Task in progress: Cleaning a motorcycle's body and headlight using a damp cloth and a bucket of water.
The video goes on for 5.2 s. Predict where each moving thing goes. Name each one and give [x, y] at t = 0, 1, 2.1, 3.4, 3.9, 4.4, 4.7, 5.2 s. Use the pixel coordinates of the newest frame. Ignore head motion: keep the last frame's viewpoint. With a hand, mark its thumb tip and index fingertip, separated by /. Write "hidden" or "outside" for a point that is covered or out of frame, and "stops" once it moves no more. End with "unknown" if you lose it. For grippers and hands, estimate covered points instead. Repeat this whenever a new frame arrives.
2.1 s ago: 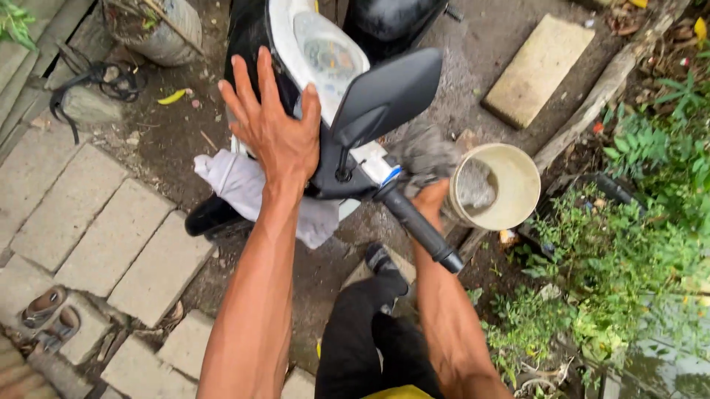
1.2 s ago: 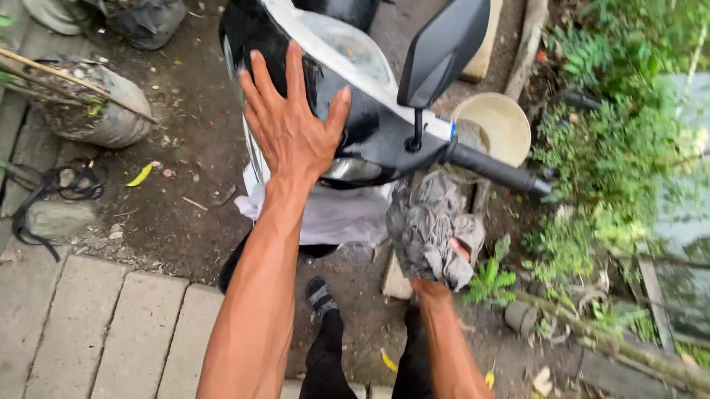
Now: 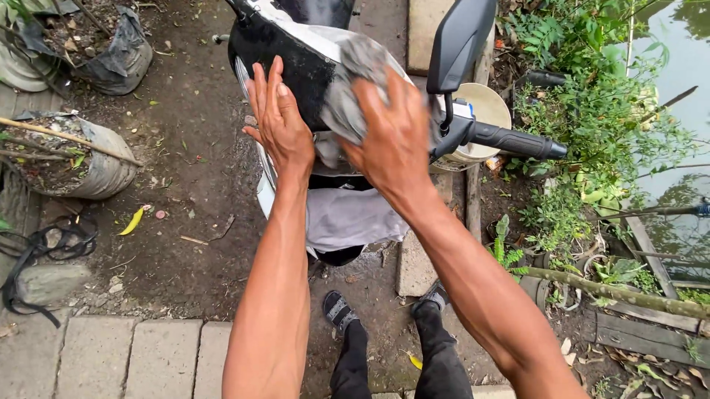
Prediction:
dark grey cleaning rag: [361, 94] [305, 155] [366, 211] [410, 181] [466, 170] [480, 181] [490, 161] [464, 158]
left hand: [282, 87]/[277, 59] [198, 114]/[231, 101] [335, 208]/[340, 200] [408, 113]/[388, 71] [421, 119]/[392, 65] [420, 127]/[386, 78] [385, 99]/[370, 49] [306, 107]/[294, 64]
right hand: [336, 131]/[356, 85] [290, 193]/[290, 184] [373, 222]/[393, 194] [390, 201]/[410, 189] [436, 191]/[482, 183] [454, 199]/[504, 186] [461, 182]/[526, 168] [434, 182]/[493, 158]

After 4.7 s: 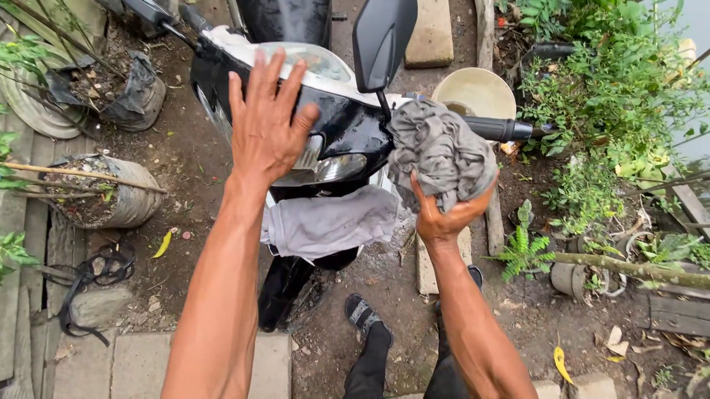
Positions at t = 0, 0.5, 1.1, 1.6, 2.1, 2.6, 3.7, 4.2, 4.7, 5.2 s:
dark grey cleaning rag: [440, 153] [413, 154] [429, 153] [411, 137] [304, 169] [294, 168] [291, 159] [321, 182] [460, 178] [479, 161]
left hand: [316, 107]/[297, 61] [245, 126]/[235, 86] [241, 130]/[236, 95] [241, 118]/[235, 85] [278, 100]/[290, 71] [270, 182]/[250, 151] [249, 149]/[240, 121] [273, 114]/[261, 82] [325, 132]/[299, 97] [391, 121]/[352, 92]
right hand: [414, 178]/[479, 155] [387, 182]/[444, 149] [406, 179]/[460, 150] [385, 155]/[447, 121] [309, 202]/[284, 180] [307, 213]/[287, 182] [301, 191]/[284, 167] [314, 203]/[316, 200] [448, 191]/[470, 184] [473, 174]/[489, 148]

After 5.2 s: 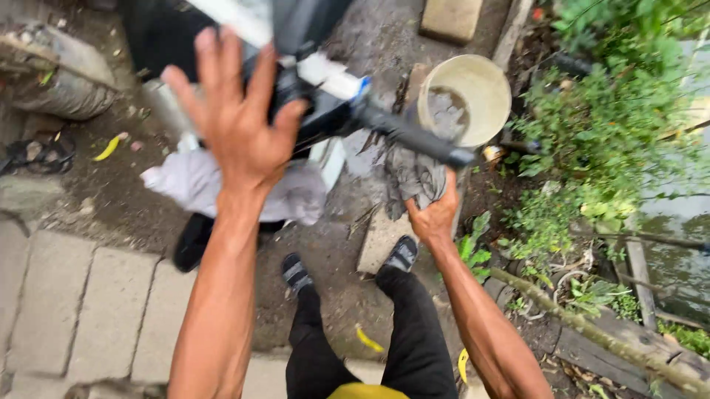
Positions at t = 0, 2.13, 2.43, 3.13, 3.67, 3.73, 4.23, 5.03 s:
dark grey cleaning rag: [415, 175] [432, 128] [466, 109] [418, 175] [356, 140] [344, 143] [334, 178] [157, 248]
right hand: [404, 187]/[430, 164] [438, 123]/[433, 115] [477, 103]/[469, 97] [458, 139]/[426, 135] [384, 137]/[377, 125] [386, 133]/[379, 123] [363, 162]/[353, 158] [182, 278]/[162, 227]

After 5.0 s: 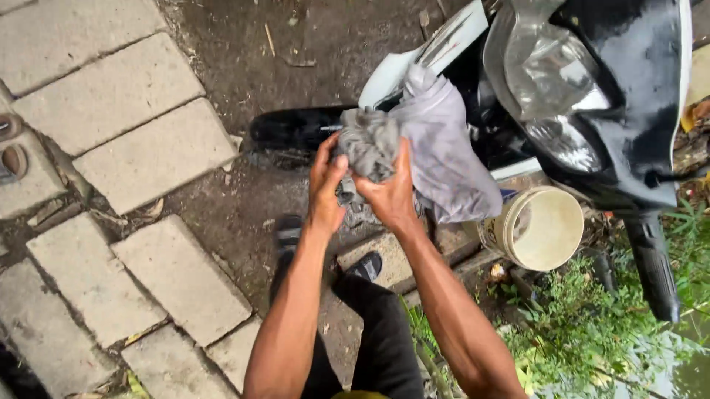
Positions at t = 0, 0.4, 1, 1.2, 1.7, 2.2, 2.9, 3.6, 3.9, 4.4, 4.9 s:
dark grey cleaning rag: [368, 144] [333, 96] [257, 113] [271, 106] [262, 99] [329, 111] [362, 147] [385, 190] [370, 188] [386, 203] [391, 187]
left hand: [341, 167]/[345, 139] [308, 117]/[304, 97] [219, 103]/[231, 104] [223, 107]/[234, 107] [214, 108]/[238, 107] [275, 122]/[279, 116] [321, 132]/[314, 108] [360, 181]/[371, 177] [354, 182]/[348, 164] [362, 201]/[362, 185] [370, 183]/[372, 171]
right hand: [356, 184]/[391, 134] [338, 129]/[327, 95] [238, 117]/[236, 94] [274, 117]/[266, 94] [251, 113]/[251, 87] [313, 132]/[316, 106] [349, 163]/[344, 149] [381, 199]/[393, 190] [367, 196]/[368, 188] [380, 211]/[406, 212] [382, 196]/[407, 202]

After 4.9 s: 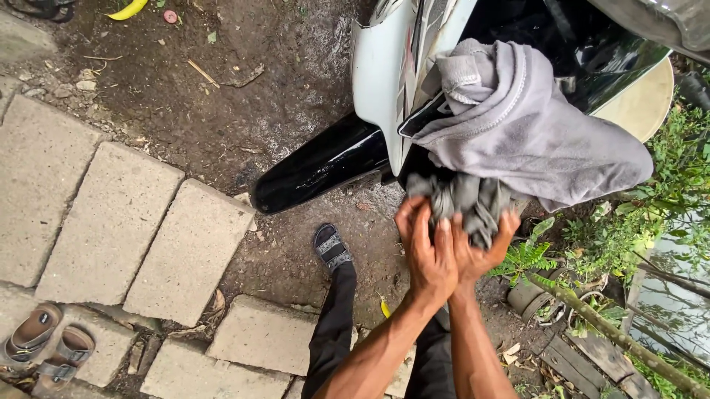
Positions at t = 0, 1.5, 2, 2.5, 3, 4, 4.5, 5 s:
dark grey cleaning rag: [466, 203] [458, 194] [465, 216] [456, 233] [411, 210] [426, 229] [424, 240] [436, 239]
left hand: [442, 219]/[433, 199] [437, 182]/[415, 133] [435, 186]/[411, 147] [455, 296]/[443, 271] [361, 222]/[361, 202] [369, 202]/[363, 212] [370, 233]/[362, 220] [335, 234]/[328, 221]
right hand: [454, 213]/[493, 205] [448, 211]/[482, 197] [457, 237]/[470, 219] [451, 252]/[463, 231] [411, 228]/[413, 204] [427, 250]/[432, 223] [429, 268]/[429, 238] [440, 265]/[450, 235]

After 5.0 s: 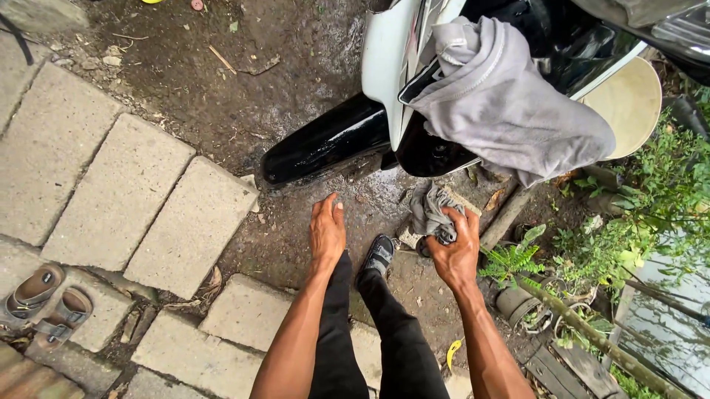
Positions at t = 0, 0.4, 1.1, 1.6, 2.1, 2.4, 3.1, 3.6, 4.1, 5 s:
dark grey cleaning rag: [430, 213] [425, 207] [440, 217] [486, 230] [474, 233] [445, 205] [373, 185] [526, 212] [570, 174] [558, 155]
left hand: [339, 205]/[333, 194] [341, 205]/[333, 192] [298, 247]/[250, 231] [423, 230]/[396, 208] [405, 189]/[385, 163] [411, 107]/[405, 62] [361, 177]/[361, 174] [447, 212]/[438, 198] [497, 222]/[486, 209] [486, 235]/[477, 226]
right hand: [432, 237]/[444, 209] [421, 228]/[433, 201] [437, 240]/[451, 216] [483, 255]/[496, 230] [468, 259]/[483, 232] [440, 236]/[457, 206] [377, 213]/[371, 181] [516, 225]/[544, 200] [575, 176]/[588, 156] [560, 162]/[573, 146]

